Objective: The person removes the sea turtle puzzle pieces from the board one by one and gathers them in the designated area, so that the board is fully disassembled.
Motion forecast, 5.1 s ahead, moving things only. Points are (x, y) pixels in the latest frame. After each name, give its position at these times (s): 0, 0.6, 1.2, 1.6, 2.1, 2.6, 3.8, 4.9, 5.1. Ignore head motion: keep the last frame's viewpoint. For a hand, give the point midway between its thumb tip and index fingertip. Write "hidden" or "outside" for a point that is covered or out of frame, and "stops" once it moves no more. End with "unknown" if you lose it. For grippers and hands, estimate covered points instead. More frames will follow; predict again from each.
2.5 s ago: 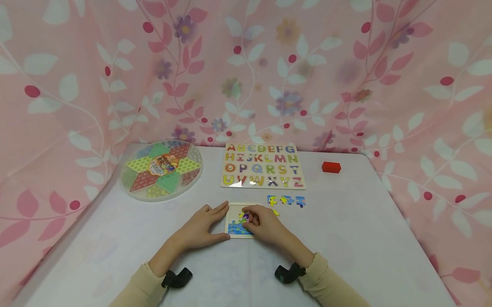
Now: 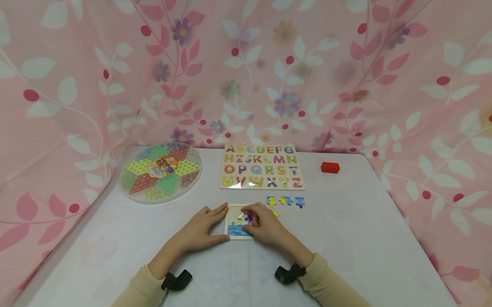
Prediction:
yellow, green and purple jigsaw piece: (243, 218) (244, 219) (243, 220) (246, 214) (282, 209) (286, 214) stops
right hand: (240, 220) (242, 219) (242, 218) (245, 213) (281, 210) (288, 216) (286, 215) (262, 216) (249, 221)

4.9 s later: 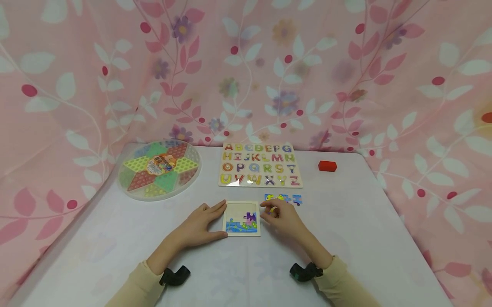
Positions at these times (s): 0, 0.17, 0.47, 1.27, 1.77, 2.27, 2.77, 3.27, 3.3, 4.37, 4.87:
purple and blue jigsaw piece: (251, 217) (251, 217) (250, 218) (251, 218) (251, 217) (250, 217) (251, 216) (251, 218) (251, 218) (252, 215) (273, 198)
right hand: (260, 213) (247, 218) (244, 222) (244, 220) (244, 221) (244, 220) (246, 218) (247, 221) (247, 221) (248, 217) (270, 202)

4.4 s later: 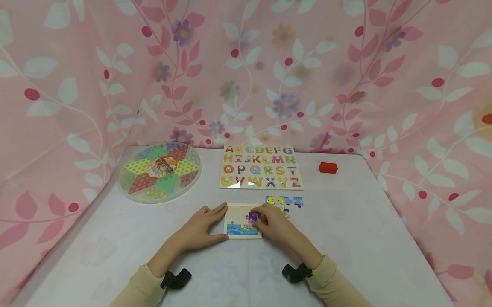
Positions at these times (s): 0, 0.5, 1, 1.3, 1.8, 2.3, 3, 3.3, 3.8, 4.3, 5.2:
purple and blue jigsaw piece: (253, 217) (274, 200) (300, 213) stops
right hand: (249, 219) (271, 203) (299, 216) (299, 216) (301, 214) (301, 211) (272, 206) (243, 213) (231, 229) stops

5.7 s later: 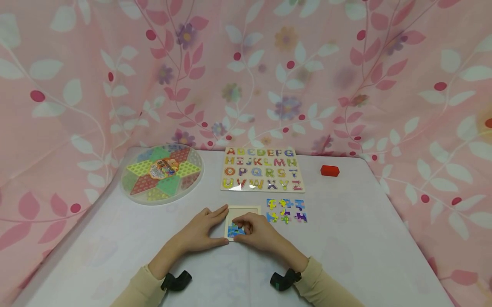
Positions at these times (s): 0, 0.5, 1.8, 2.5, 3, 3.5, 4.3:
blue corner jigsaw piece: (233, 231) (233, 231) (233, 229) (266, 216) (273, 231) stops
right hand: (230, 232) (231, 232) (231, 232) (264, 220) (272, 235) stops

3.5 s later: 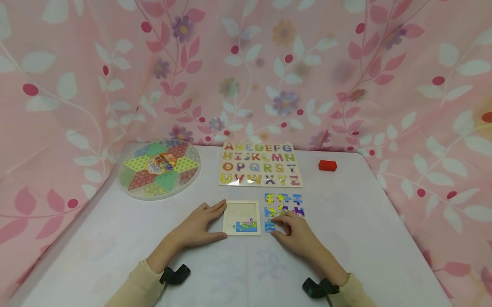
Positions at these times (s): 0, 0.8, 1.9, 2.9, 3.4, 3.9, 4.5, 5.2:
right hand: (269, 230) (269, 231) (258, 222) (234, 231) stops

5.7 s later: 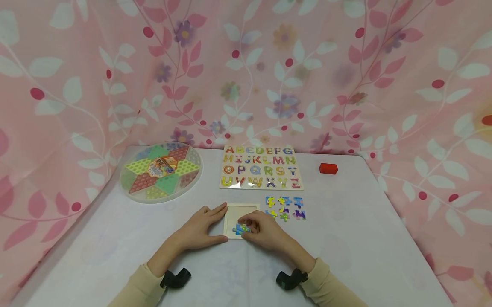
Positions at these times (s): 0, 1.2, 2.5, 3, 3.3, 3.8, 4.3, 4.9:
blue and green jigsaw piece: (241, 229) (240, 229) (273, 213) (285, 230) (286, 229) (286, 229) (286, 231) hidden
right hand: (238, 231) (238, 231) (271, 217) (288, 233) (288, 233) (287, 235) (289, 234) (268, 225)

